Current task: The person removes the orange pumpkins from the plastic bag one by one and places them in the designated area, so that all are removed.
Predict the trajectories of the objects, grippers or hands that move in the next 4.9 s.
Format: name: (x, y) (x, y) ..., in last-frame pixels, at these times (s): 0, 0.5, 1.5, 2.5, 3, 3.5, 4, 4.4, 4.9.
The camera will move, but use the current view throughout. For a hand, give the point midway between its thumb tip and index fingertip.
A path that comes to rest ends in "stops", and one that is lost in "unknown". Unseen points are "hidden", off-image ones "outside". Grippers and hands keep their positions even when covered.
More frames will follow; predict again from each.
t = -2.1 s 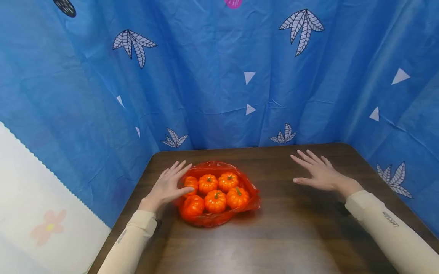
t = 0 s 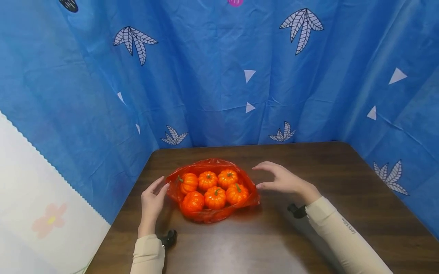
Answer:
right hand: (255, 179) (246, 182) (239, 186) (239, 191) (238, 193) (238, 194) (239, 194) (239, 193) (241, 189)

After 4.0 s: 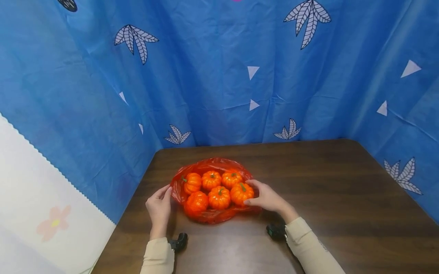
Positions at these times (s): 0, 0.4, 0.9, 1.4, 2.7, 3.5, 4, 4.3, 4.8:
small orange pumpkin: (241, 194) (242, 194) (244, 191) (247, 186) (259, 178) (273, 171) (278, 170) (279, 171) (281, 173)
right hand: (243, 194) (244, 193) (246, 189) (249, 185) (262, 176) (277, 169) (283, 169) (284, 170) (286, 171)

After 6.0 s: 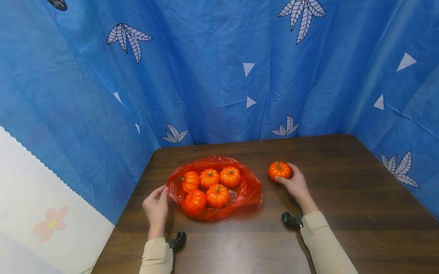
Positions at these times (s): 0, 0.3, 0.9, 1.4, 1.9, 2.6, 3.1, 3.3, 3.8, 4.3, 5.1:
right hand: (284, 171) (284, 171) (285, 170) (285, 162) (269, 163) (248, 174) (236, 179) (231, 182) (226, 188) (225, 193) (224, 195)

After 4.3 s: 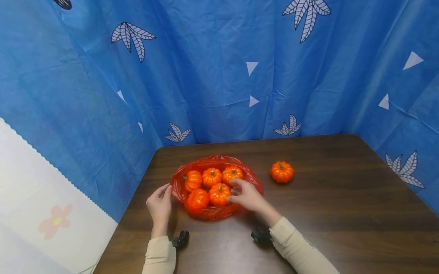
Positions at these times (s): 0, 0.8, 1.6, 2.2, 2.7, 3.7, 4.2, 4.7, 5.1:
small orange pumpkin: (220, 195) (220, 194) (220, 194) (221, 195) (220, 195) (222, 194) (222, 193) (223, 190) (225, 186)

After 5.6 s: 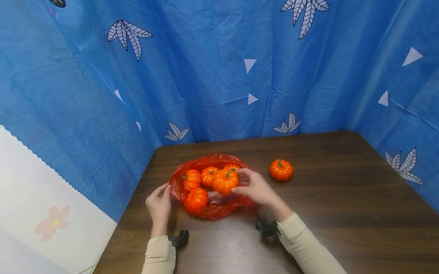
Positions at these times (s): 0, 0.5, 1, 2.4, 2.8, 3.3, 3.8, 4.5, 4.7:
small orange pumpkin: (226, 182) (234, 175) (243, 170) (258, 163) (263, 160) (271, 158) (279, 156) (290, 154) (293, 154)
right hand: (233, 182) (241, 176) (252, 171) (267, 163) (272, 161) (280, 159) (290, 156) (300, 155) (304, 155)

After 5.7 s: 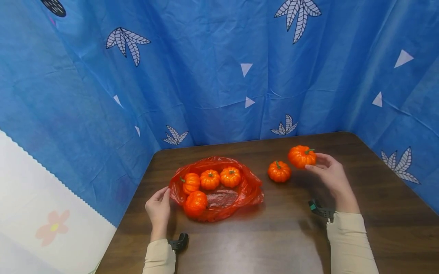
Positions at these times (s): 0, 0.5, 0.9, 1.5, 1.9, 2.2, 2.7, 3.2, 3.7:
small orange pumpkin: (302, 158) (303, 160) (304, 164) (305, 168) stops
right hand: (312, 159) (314, 162) (314, 166) (315, 169) (314, 170) stops

